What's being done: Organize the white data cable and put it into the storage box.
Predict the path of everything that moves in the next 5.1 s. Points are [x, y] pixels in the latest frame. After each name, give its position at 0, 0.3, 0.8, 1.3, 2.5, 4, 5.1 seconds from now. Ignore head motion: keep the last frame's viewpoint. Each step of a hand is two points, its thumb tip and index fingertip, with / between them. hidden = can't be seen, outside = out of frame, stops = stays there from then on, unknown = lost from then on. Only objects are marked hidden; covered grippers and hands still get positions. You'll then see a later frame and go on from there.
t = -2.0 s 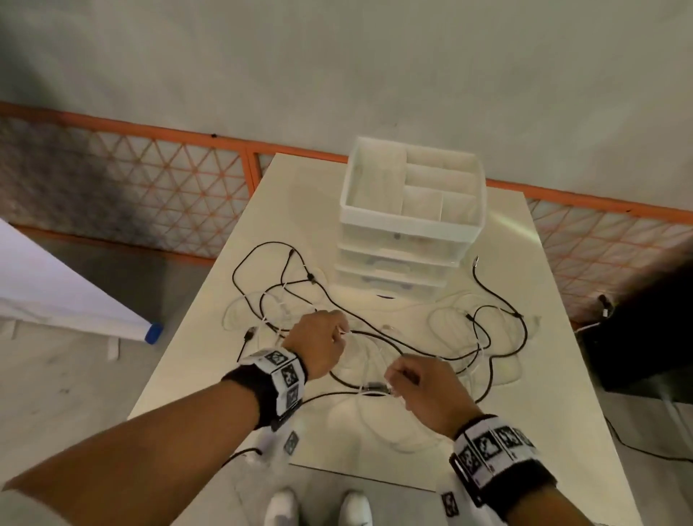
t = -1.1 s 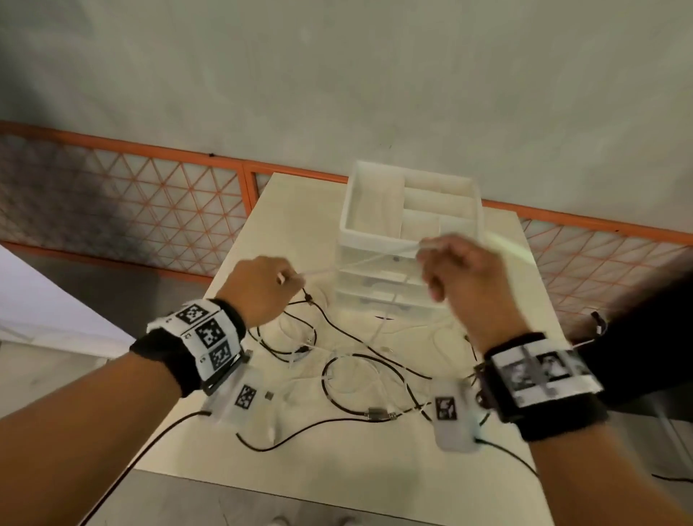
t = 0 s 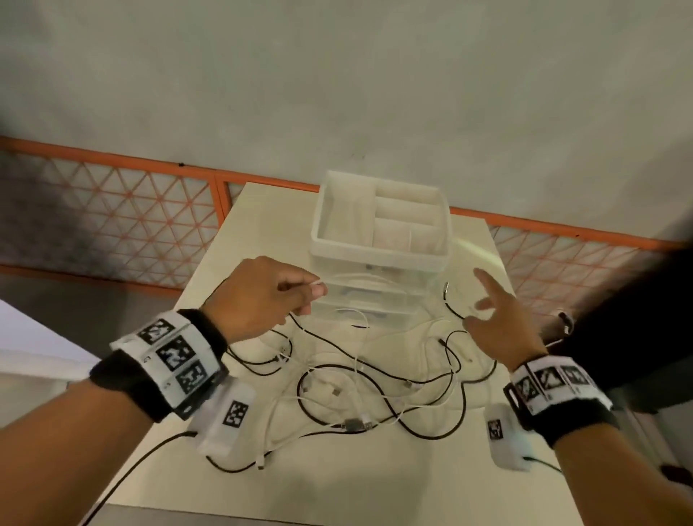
bunch of white and black data cables: [374, 342] [381, 355] [347, 371] [316, 342] [368, 341] [377, 350] [440, 283]
left hand: [323, 286]/[327, 295] [361, 319]/[360, 326] [258, 337]/[254, 359] [270, 304]/[282, 320] [353, 263]/[360, 287] [334, 207]/[339, 234] [411, 288]/[401, 306]
right hand: [464, 321]/[470, 264] [406, 319]/[412, 338] [411, 365]/[415, 344] [302, 368]/[310, 343] [360, 288]/[382, 253] [373, 317]/[389, 243] [481, 135]/[470, 150]

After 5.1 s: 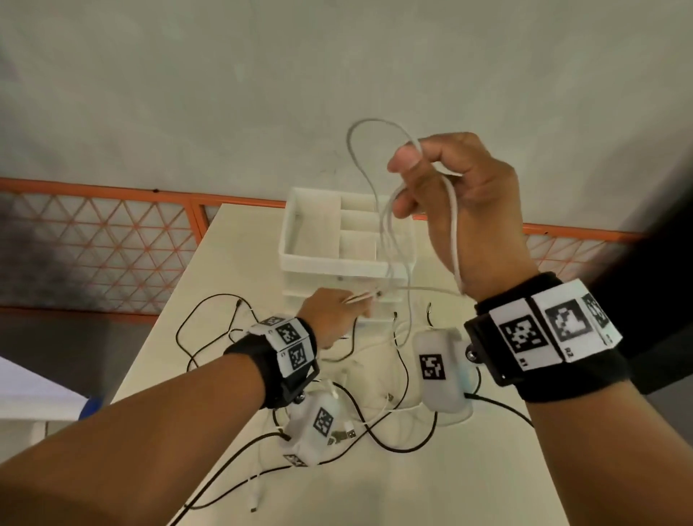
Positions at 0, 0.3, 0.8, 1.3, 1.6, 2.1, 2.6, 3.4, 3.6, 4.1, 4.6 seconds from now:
bunch of white and black data cables: [390, 287] [382, 298] [374, 278] [348, 348] [329, 323] [342, 370] [292, 378] [295, 313] [314, 337] [341, 333] [327, 324]
left hand: [375, 295]/[368, 313] [288, 317]/[276, 332] [304, 279]/[290, 298] [262, 274]/[275, 290] [332, 290]/[332, 304] [269, 363]/[281, 382] [246, 334]/[249, 357] [250, 316]/[248, 333] [237, 310]/[240, 321] [277, 279]/[283, 290] [293, 297]/[299, 315]
right hand: [405, 148]/[397, 163] [488, 184]/[475, 200] [475, 186]/[468, 192] [455, 306]/[452, 256] [323, 315]/[324, 292] [398, 344]/[407, 303] [311, 365]/[319, 380] [370, 190]/[359, 195] [445, 197]/[440, 201] [432, 295]/[440, 262] [348, 299]/[345, 290]

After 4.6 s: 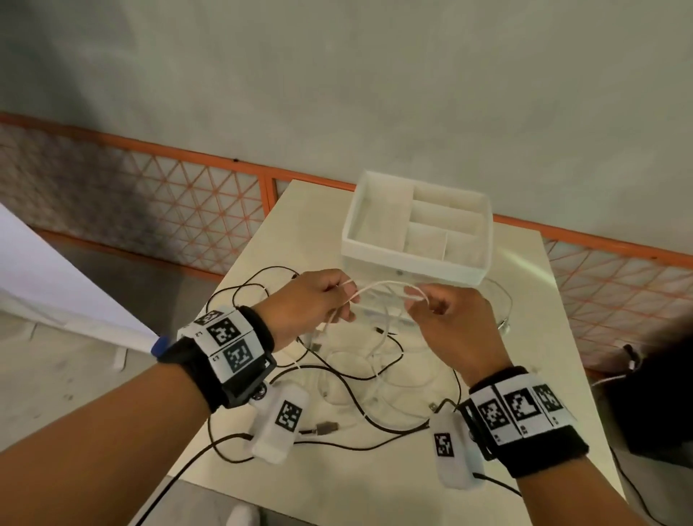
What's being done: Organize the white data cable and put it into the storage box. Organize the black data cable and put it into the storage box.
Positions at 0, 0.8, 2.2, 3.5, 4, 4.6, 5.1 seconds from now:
bunch of white and black data cables: [381, 320] [335, 342] [324, 323] [372, 314] [370, 334] [357, 338] [341, 336]
left hand: [351, 286]/[354, 305] [271, 321]/[276, 336] [288, 298]/[295, 319] [302, 239]/[312, 272] [300, 317]/[297, 341] [265, 336]/[270, 344] [276, 322]/[279, 331]
right hand: [408, 298]/[405, 287] [402, 343]/[400, 337] [382, 268]/[382, 270] [486, 330]/[491, 291] [453, 331]/[448, 333] [424, 355]/[450, 317] [329, 414]/[326, 412]

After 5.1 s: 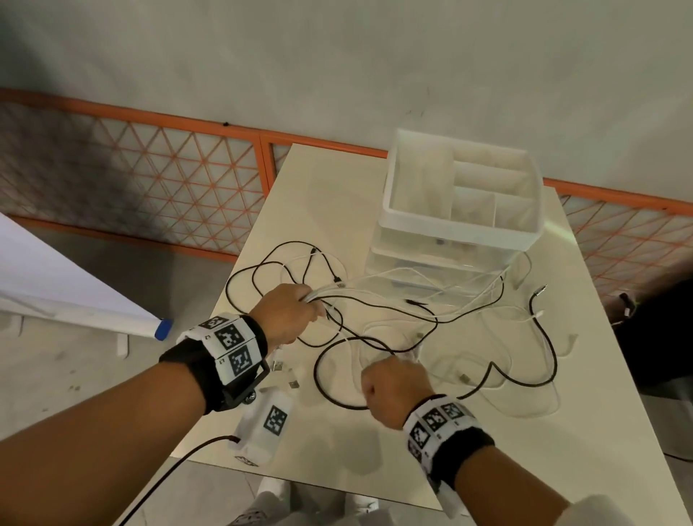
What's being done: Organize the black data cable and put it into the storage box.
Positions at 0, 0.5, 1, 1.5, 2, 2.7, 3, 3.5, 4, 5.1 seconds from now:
bunch of white and black data cables: [390, 314] [420, 316] [433, 303] [409, 277] [428, 279] [429, 303] [409, 287] [389, 289] [392, 300] [409, 318]
left hand: [317, 305]/[322, 314] [338, 294]/[343, 302] [346, 282]/[352, 296] [409, 251]/[411, 263] [363, 258]/[373, 273] [356, 253]/[359, 278] [407, 296]/[405, 303] [384, 289]/[375, 276] [397, 266]/[390, 298] [347, 296]/[346, 309]
right hand: [377, 392]/[371, 389] [388, 388]/[384, 388] [540, 236]/[536, 236] [412, 263]/[419, 259] [534, 195]/[523, 225] [492, 310]/[493, 275] [419, 288]/[428, 308] [394, 295]/[381, 287] [385, 284]/[379, 262] [401, 364]/[406, 354]

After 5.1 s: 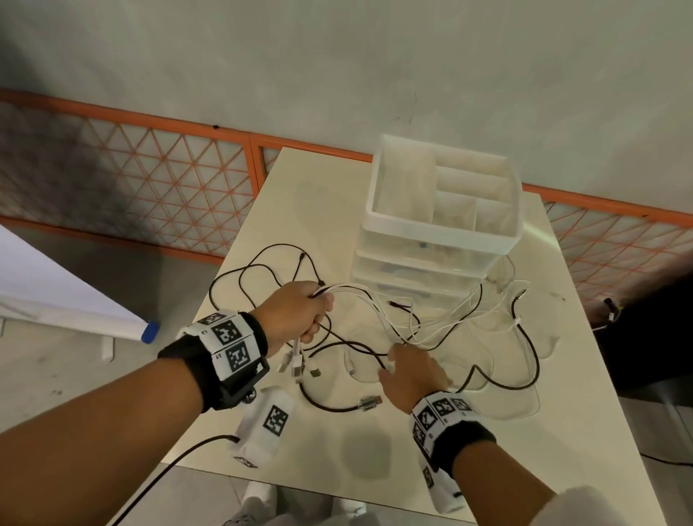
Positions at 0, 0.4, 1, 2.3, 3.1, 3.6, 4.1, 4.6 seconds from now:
bunch of white and black data cables: [390, 320] [374, 308] [431, 290] [438, 310] [421, 316] [422, 311] [421, 317] [398, 291]
left hand: [330, 298]/[328, 310] [339, 286]/[338, 298] [354, 255]/[341, 274] [405, 280]/[415, 303] [336, 298]/[348, 314] [354, 286]/[354, 301] [355, 295]/[358, 310] [389, 275]/[376, 295]
right hand: [384, 367]/[390, 356] [386, 332]/[388, 333] [534, 271]/[527, 277] [437, 329]/[442, 266] [458, 401]/[454, 396] [451, 405]/[453, 397] [435, 409]/[440, 409] [398, 311]/[408, 302]

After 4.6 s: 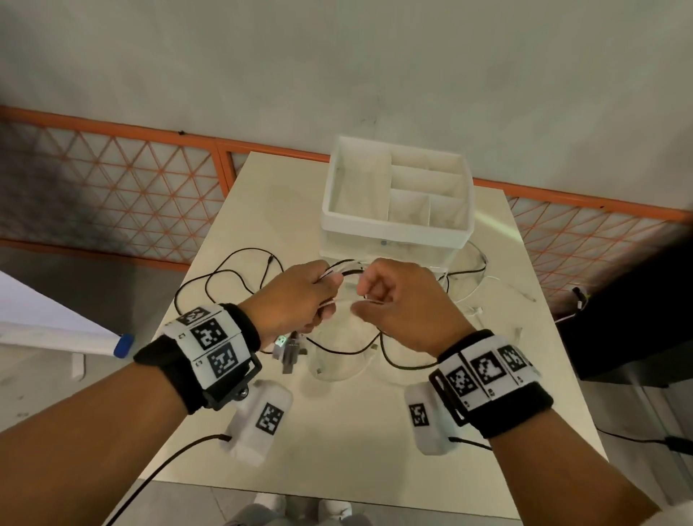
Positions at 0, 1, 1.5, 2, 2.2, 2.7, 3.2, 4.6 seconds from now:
bunch of white and black data cables: [352, 287] [374, 285] [367, 303] [358, 302] [354, 281] [377, 279] [398, 280] [371, 293]
left hand: [343, 273]/[330, 293] [315, 254]/[310, 270] [320, 283]/[303, 291] [308, 282]/[307, 291] [335, 272]/[337, 282] [344, 243]/[327, 258] [356, 254]/[351, 280] [356, 260]/[357, 295]
right hand: [353, 307]/[362, 298] [460, 296]/[468, 255] [358, 386]/[342, 367] [383, 354]/[366, 348] [358, 331]/[347, 333] [449, 311]/[453, 323] [551, 174]/[530, 192] [362, 315]/[371, 239]

